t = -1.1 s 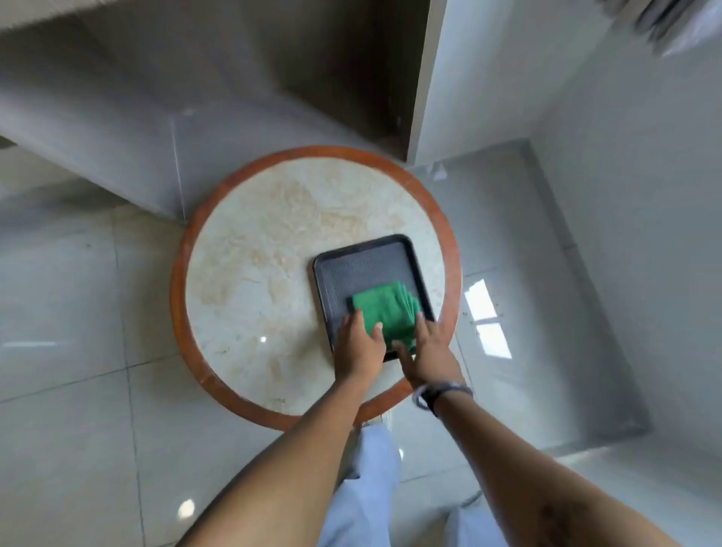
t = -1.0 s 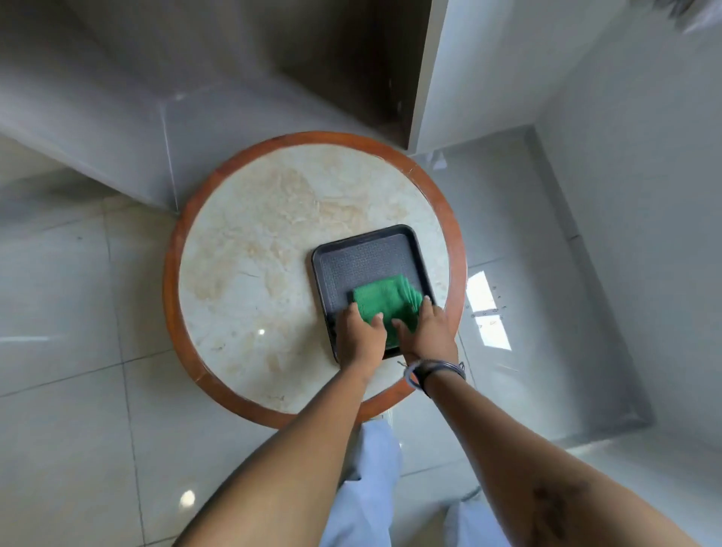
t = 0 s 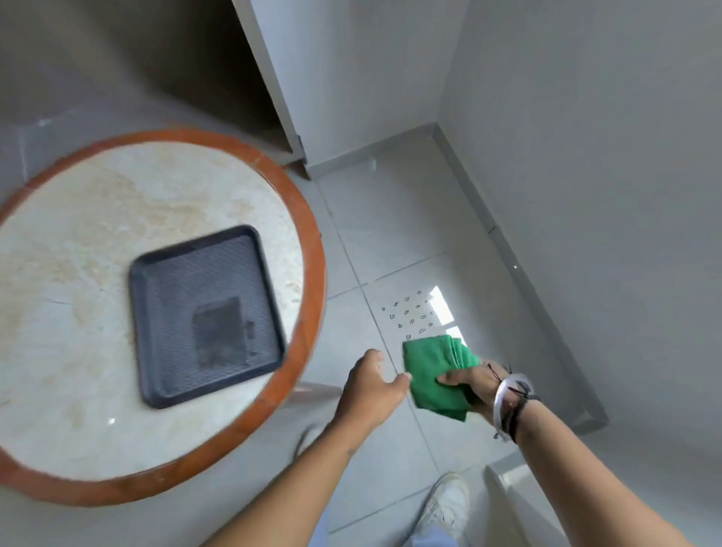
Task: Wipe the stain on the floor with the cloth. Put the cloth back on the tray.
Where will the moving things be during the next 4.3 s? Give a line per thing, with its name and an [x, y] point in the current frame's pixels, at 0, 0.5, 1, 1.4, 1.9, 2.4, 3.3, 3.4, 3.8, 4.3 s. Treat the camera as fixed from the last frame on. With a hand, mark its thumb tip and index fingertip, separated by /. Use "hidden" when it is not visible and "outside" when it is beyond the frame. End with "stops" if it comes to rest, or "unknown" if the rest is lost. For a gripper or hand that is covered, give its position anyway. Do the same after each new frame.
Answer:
folded green cloth: [439, 376] [410, 343] [390, 301] [402, 331] [399, 325] [418, 324] [429, 363] [427, 364] [421, 398] [280, 372]
left hand: [409, 378]/[384, 359] [377, 377]/[359, 323] [375, 378]/[358, 324] [377, 379]/[359, 324] [378, 380]/[359, 326] [376, 381]/[358, 325] [385, 374]/[379, 341] [383, 375]/[376, 348] [389, 363]/[401, 378] [256, 374]/[243, 376]
right hand: [444, 384]/[446, 366] [393, 374]/[408, 350] [379, 327]/[386, 305] [385, 351]/[391, 327] [383, 347]/[391, 325] [401, 340]/[414, 318] [422, 370]/[423, 356] [424, 374]/[423, 372] [448, 397]/[426, 382] [295, 377]/[310, 344]

